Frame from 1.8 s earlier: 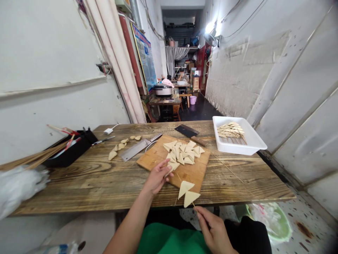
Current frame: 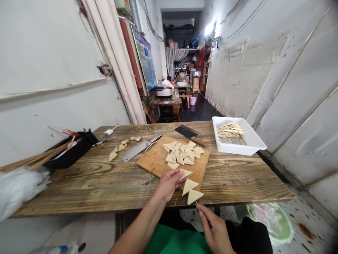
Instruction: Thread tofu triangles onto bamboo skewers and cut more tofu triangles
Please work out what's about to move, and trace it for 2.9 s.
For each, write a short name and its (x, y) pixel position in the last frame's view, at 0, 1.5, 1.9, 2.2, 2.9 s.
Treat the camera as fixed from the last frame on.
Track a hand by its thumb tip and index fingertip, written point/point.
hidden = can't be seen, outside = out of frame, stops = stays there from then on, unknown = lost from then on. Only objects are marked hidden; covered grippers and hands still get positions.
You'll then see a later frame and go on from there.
bamboo skewer with tofu triangles: (192, 191) (223, 148) (228, 130) (227, 128) (231, 130)
tofu triangle: (185, 174) (217, 137) hidden hidden hidden
bare bamboo skewer: (232, 173) (232, 173) (232, 173) (232, 173) (221, 160)
left hand: (185, 172)/(184, 172) (180, 174)/(180, 170) (167, 176)/(168, 172) (168, 176)/(167, 171) (171, 169)/(175, 170)
right hand: (201, 216)/(196, 206) (232, 165)/(228, 161) (230, 134)/(233, 132) (226, 129)/(229, 127) (235, 170)/(232, 173)

